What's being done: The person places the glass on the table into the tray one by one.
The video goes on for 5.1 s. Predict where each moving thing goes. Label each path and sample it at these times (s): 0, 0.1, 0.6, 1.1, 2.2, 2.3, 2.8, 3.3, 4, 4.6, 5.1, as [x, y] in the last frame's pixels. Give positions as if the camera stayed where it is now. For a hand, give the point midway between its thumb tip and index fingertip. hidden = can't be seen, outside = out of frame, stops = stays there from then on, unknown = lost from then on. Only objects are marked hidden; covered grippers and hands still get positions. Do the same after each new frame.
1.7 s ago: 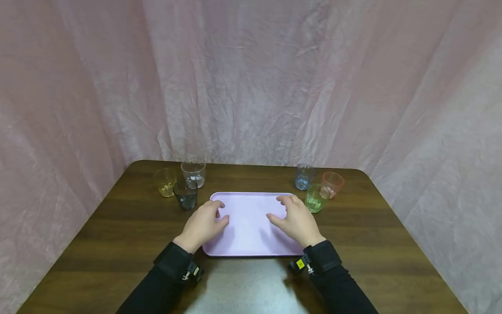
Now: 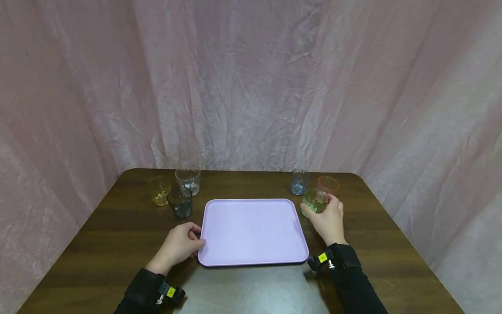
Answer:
green translucent glass: [315, 202] [315, 202] [315, 201] [314, 200] [312, 198] [312, 197] [307, 194] [303, 191] [295, 186] [288, 185] [282, 184]
right hand: [313, 200] [313, 200] [312, 199] [311, 201] [308, 198] [307, 197] [303, 194] [299, 191] [292, 187] [285, 186] [279, 185]

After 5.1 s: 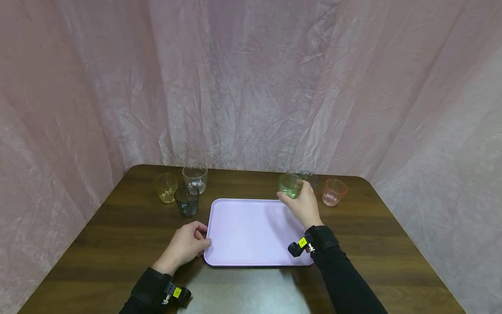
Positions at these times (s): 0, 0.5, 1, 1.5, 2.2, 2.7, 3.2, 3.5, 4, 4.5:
green translucent glass: [291, 186] [286, 186] [279, 187] [274, 186] [267, 188] [261, 188] [255, 189] [249, 190] [240, 192] [235, 195]
right hand: [287, 187] [282, 187] [276, 187] [271, 187] [264, 188] [258, 188] [251, 189] [246, 190] [238, 192] [232, 194]

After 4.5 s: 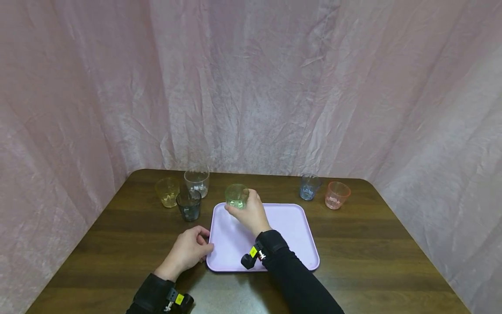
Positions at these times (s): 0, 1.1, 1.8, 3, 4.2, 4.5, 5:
right hand: [234, 198] [228, 204] [228, 205] [245, 202] [288, 200] [304, 201] [327, 204]

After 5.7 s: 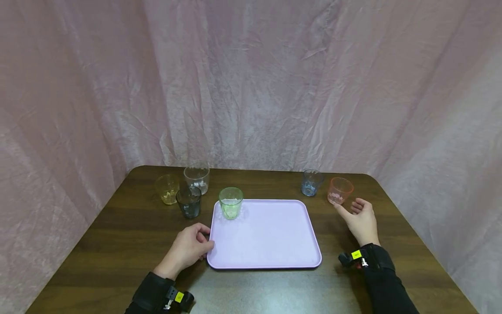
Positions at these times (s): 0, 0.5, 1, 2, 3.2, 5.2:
pink translucent glass: [340, 191] [340, 191] [340, 191] [339, 190] [341, 189] [341, 174]
right hand: [345, 201] [344, 195] [341, 191] [338, 190] [337, 188] [338, 175]

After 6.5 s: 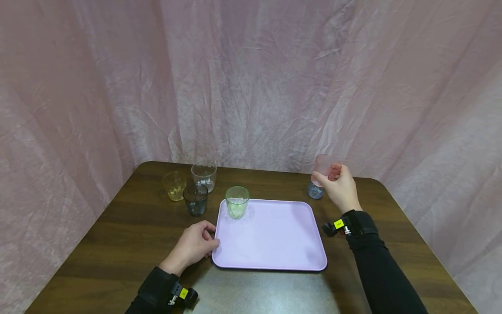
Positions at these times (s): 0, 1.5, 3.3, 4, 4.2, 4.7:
pink translucent glass: [325, 170] [297, 179] [271, 199] stops
right hand: [320, 170] [292, 179] [267, 201] stops

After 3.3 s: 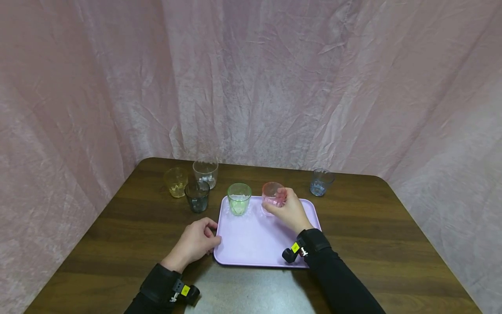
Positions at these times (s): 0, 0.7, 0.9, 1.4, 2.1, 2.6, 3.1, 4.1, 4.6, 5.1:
right hand: [269, 198] [267, 201] [266, 201] [268, 198] [273, 187] [280, 184] [289, 183] [314, 189] [326, 190] [326, 189]

